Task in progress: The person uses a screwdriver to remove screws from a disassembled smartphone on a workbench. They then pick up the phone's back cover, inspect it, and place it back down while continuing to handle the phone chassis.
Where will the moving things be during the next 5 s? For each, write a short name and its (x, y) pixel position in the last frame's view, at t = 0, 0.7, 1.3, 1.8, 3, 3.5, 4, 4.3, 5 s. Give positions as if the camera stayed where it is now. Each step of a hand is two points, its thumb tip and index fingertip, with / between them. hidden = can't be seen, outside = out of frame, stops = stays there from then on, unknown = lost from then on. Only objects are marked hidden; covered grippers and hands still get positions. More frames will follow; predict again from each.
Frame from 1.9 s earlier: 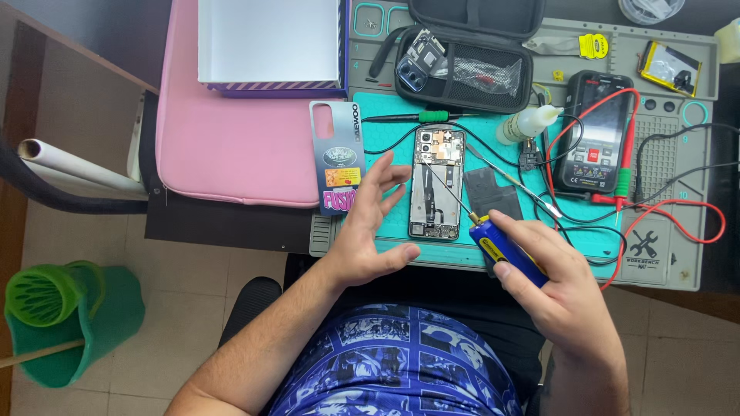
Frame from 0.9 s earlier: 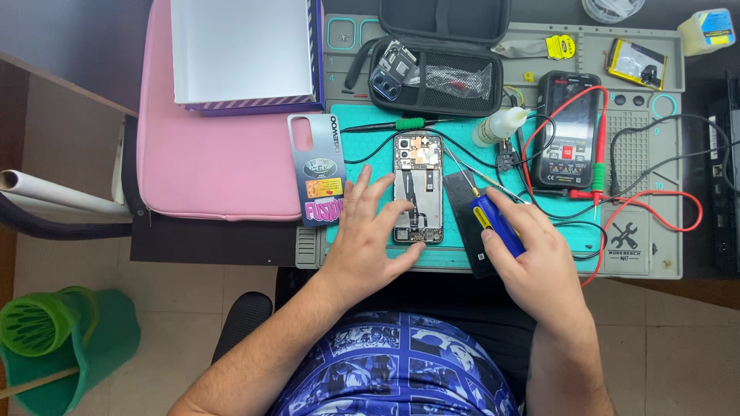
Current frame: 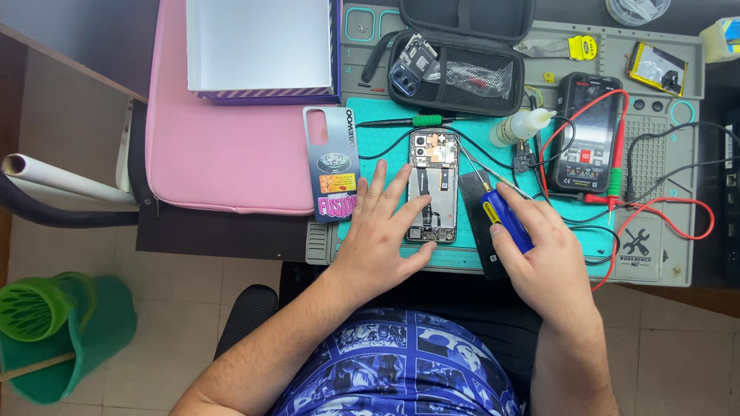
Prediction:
right hand: (494, 229)/(496, 184) (498, 227)/(497, 183) (501, 223)/(515, 190) (506, 223)/(517, 190) (498, 229)/(512, 192) (496, 229)/(513, 192) (498, 219)/(512, 184) (495, 224)/(508, 190) (497, 227)/(511, 193)

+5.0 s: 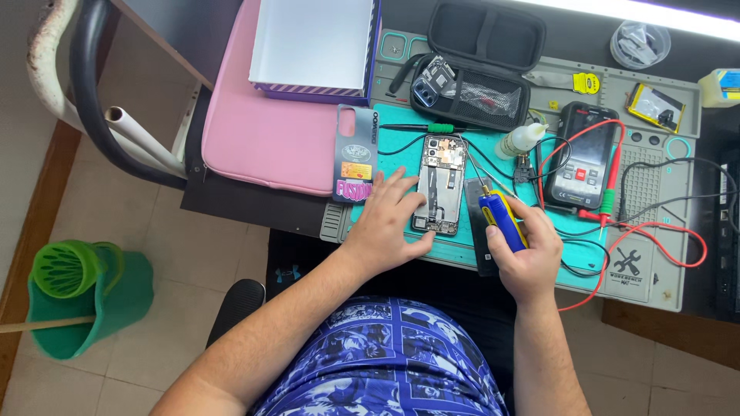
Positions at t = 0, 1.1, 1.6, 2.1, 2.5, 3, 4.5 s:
left hand: (430, 236)/(422, 204) (431, 236)/(423, 208) (431, 234)/(419, 215) (432, 234)/(414, 222) (433, 232)/(424, 210) (433, 231)/(427, 203) (432, 228)/(426, 222)
right hand: (491, 227)/(506, 199) (489, 225)/(504, 197) (498, 225)/(508, 198) (516, 226)/(517, 200) (515, 243)/(519, 210) (510, 252)/(507, 220) (501, 245)/(496, 214)

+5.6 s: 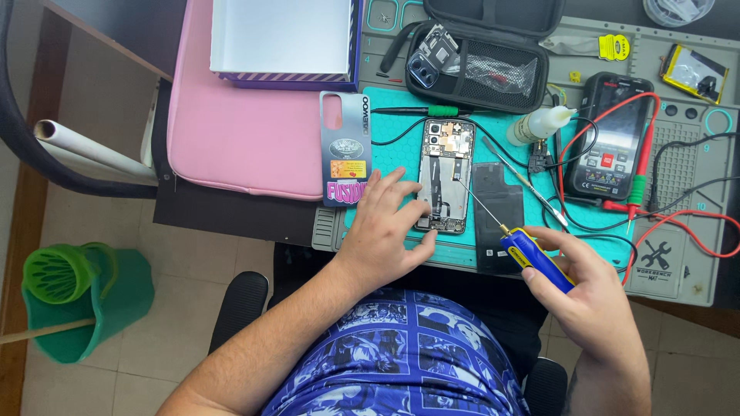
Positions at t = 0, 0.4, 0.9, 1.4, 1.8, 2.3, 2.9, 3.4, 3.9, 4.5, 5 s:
left hand: (434, 232)/(427, 215) (433, 232)/(433, 208) (433, 233)/(432, 206) (433, 233)/(431, 207) (433, 232)/(428, 210) (436, 235)/(429, 205) (435, 235)/(429, 206) (435, 234)/(429, 204) (435, 235)/(429, 204) (436, 234)/(429, 205) (437, 237)/(438, 204)
right hand: (529, 275)/(522, 235) (527, 270)/(520, 232) (526, 268)/(521, 230) (532, 262)/(532, 222) (520, 263)/(518, 223) (517, 258)/(514, 221) (522, 259)/(521, 216) (519, 270)/(514, 229) (527, 258)/(529, 209) (525, 265)/(530, 223) (519, 268)/(513, 228)

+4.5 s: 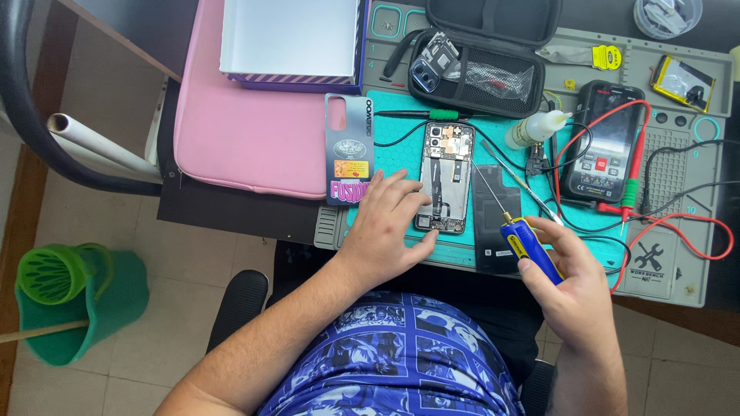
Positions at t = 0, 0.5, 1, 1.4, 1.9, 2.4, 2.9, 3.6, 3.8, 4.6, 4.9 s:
left hand: (436, 233)/(429, 204) (437, 235)/(437, 204) (439, 237)/(442, 207) (438, 236)/(432, 203) (435, 232)/(428, 211) (434, 235)/(423, 219) (431, 240)/(420, 223) (432, 240)/(420, 224) (433, 240)/(427, 203) (429, 235)/(426, 189) (430, 235)/(422, 184)
right hand: (522, 263)/(527, 223) (516, 267)/(510, 228) (519, 266)/(515, 226) (520, 253)/(528, 215) (526, 246)/(537, 208) (514, 235)/(529, 195) (501, 232)/(518, 192) (502, 233)/(521, 192) (514, 245)/(529, 202) (497, 304)/(480, 258) (497, 295)/(479, 251)

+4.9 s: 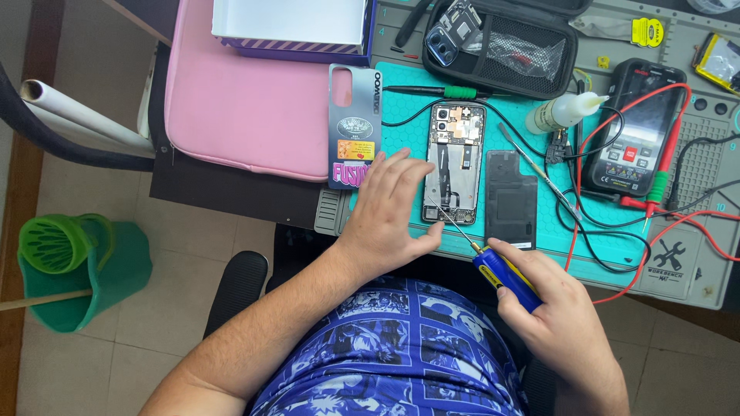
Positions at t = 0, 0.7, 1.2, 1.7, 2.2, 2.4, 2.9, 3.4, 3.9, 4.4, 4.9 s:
left hand: (438, 225)/(432, 170) (445, 225)/(430, 168) (448, 227)/(419, 202) (446, 227)/(428, 193) (444, 226)/(429, 193) (445, 227)/(428, 193) (436, 220)/(421, 200) (447, 226)/(426, 159) (448, 230)/(436, 187) (448, 226)/(445, 189) (448, 228)/(441, 195)
right hand: (505, 291)/(489, 244) (509, 281)/(501, 230) (508, 273)/(503, 224) (557, 280)/(542, 242) (567, 210)/(562, 174) (574, 216)/(576, 183) (534, 266)/(543, 210) (519, 235)/(526, 181) (515, 239)/(520, 192) stops

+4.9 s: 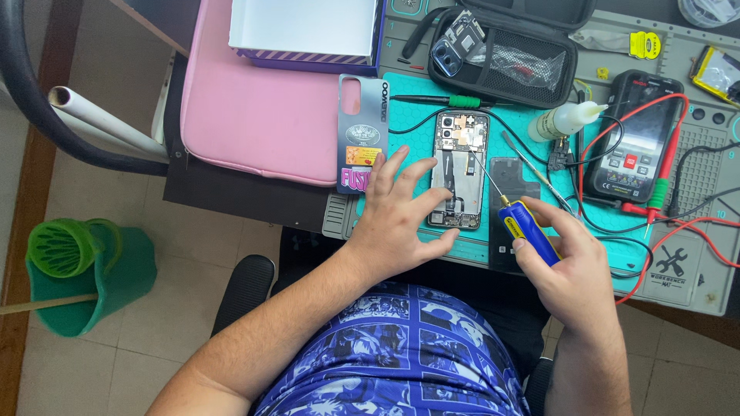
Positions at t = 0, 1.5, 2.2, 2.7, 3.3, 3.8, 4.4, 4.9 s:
left hand: (454, 233)/(447, 200) (450, 228)/(440, 214) (447, 231)/(441, 210) (445, 231)/(438, 211) (447, 229)/(445, 215) (448, 230)/(444, 214) (448, 226)/(440, 196) (448, 229)/(439, 195)
right hand: (518, 244)/(522, 203) (547, 293)/(546, 252) (530, 246)/(543, 204) (529, 245)/(541, 203) (531, 239)/(540, 196) (545, 231)/(547, 191) (536, 264)/(535, 220) (548, 280)/(538, 235)

